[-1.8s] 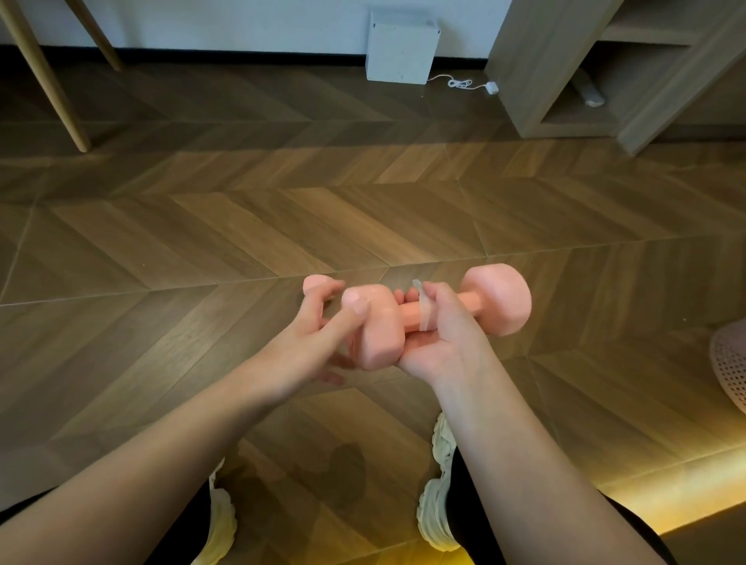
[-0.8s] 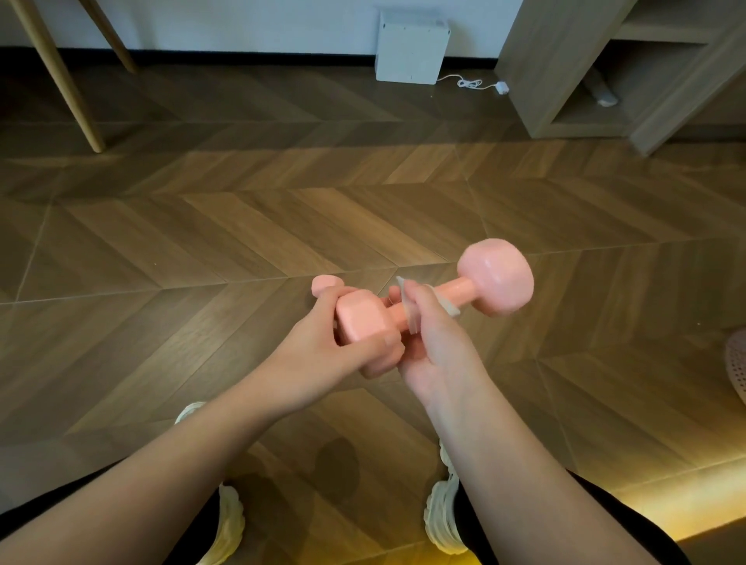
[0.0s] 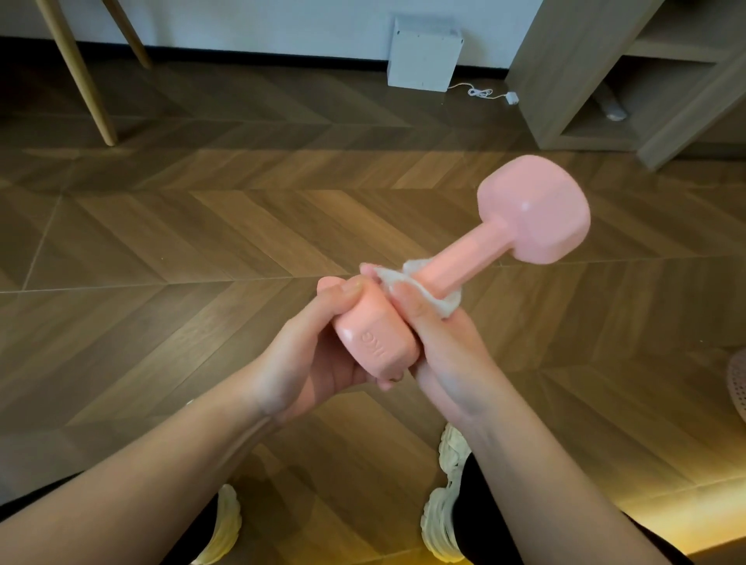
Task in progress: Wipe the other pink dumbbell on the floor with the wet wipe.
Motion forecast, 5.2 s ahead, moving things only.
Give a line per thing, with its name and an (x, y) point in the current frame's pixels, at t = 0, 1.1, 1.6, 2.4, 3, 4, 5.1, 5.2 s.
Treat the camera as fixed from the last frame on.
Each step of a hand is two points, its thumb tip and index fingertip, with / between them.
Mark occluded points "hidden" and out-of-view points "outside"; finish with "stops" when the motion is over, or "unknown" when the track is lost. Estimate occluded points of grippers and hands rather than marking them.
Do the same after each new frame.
pink dumbbell: (459, 263) (449, 252) (447, 257) (446, 271) (440, 277) (428, 283) (427, 285) (424, 290)
white wet wipe: (420, 288) (399, 278) (388, 278) (418, 273) (452, 267) (444, 253) (421, 266) (394, 281)
left hand: (372, 288)/(400, 309) (340, 270)/(406, 317) (346, 271)/(410, 316) (367, 316)/(362, 284) (388, 355)/(363, 261) (357, 273)/(381, 295) (360, 274)/(383, 307) (357, 279)/(387, 309)
right hand: (380, 286)/(360, 278) (397, 284)/(395, 255) (394, 276)/(388, 283) (442, 270)/(417, 259) (467, 252)/(448, 247) (452, 243)/(451, 274) (417, 271)/(394, 280) (383, 294)/(371, 300)

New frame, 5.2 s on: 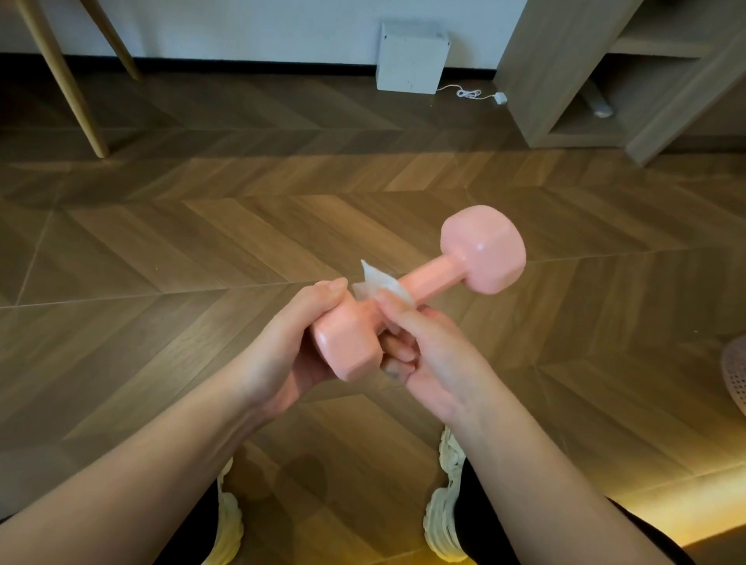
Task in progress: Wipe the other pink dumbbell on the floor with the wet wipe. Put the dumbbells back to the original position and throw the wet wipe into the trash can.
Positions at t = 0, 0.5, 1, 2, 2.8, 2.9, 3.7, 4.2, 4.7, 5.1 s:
pink dumbbell: (414, 291) (415, 300) (418, 301) (422, 276) (415, 286) (414, 292) (411, 316) (405, 296) (405, 270) (388, 318)
pink dumbbell: hidden hidden hidden hidden hidden hidden hidden (323, 335) (323, 335) (327, 317)
white wet wipe: (384, 283) (377, 296) (383, 292) (376, 289) (399, 271) (382, 287) (380, 323) (427, 333) (420, 289) (433, 277)
left hand: (346, 283)/(379, 312) (357, 313)/(350, 293) (379, 343)/(351, 280) (336, 262)/(387, 304) (340, 288)/(340, 292) (344, 299)/(343, 299) (357, 342)/(354, 301) (329, 317)/(334, 305) (353, 277)/(361, 279) (330, 310)/(327, 317)
right hand: (373, 297)/(362, 303) (367, 311)/(362, 322) (382, 304)/(369, 304) (360, 310)/(353, 303) (390, 286)/(368, 295) (371, 300)/(361, 316) (362, 332)/(372, 340) (412, 361)/(396, 307) (403, 259)/(401, 271) (386, 310)/(385, 319)

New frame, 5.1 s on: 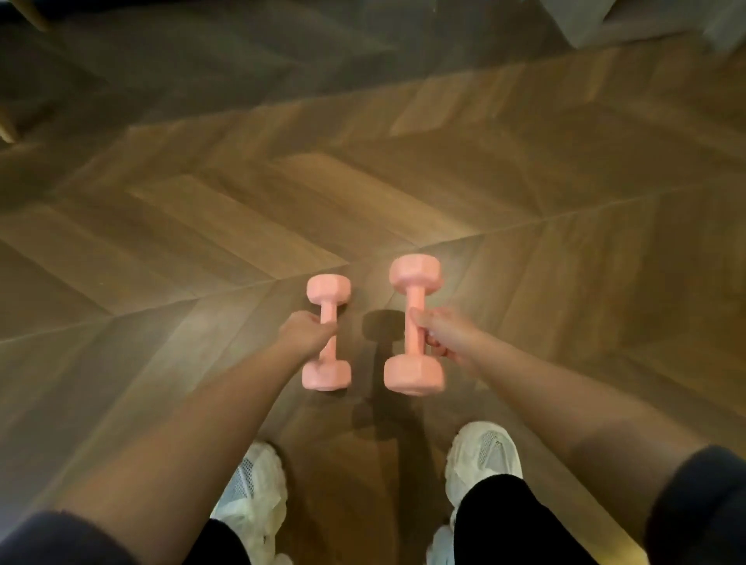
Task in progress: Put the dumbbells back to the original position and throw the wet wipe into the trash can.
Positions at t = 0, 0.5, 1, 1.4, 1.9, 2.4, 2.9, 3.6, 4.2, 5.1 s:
pink dumbbell: (415, 323) (404, 335) (473, 280) (613, 86) outside (592, 43) (546, 73) (535, 67) (536, 59) (540, 44)
pink dumbbell: (329, 331) (329, 332) (383, 248) outside outside outside (512, 70) (512, 58) (516, 50) (510, 52)
white wet wipe: (504, 281) (518, 247) (527, 222) outside hidden hidden hidden hidden hidden hidden
left hand: (332, 322)/(329, 333) (335, 320)/(329, 325) (397, 219)/(397, 218) outside outside outside (534, 34)/(525, 45) (529, 24)/(530, 28) (551, 38)/(542, 33) (543, 50)/(542, 33)
right hand: (411, 312)/(412, 324) (398, 316)/(401, 321) (491, 215)/(487, 228) outside outside outside (568, 18)/(562, 33) (551, 9)/(551, 37) (567, 39)/(561, 27) (578, 26)/(566, 18)

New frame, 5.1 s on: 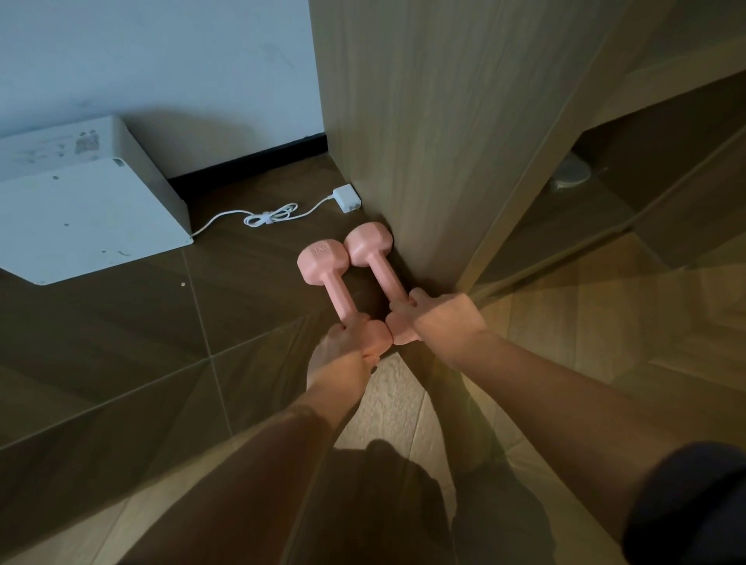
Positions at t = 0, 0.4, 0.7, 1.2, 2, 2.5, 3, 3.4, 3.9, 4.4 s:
left hand: (371, 354)/(366, 316) (371, 362)/(363, 308) (390, 357)/(384, 336) unknown
right hand: (421, 315)/(398, 297) (423, 328)/(402, 303) (456, 314)/(434, 321) unknown

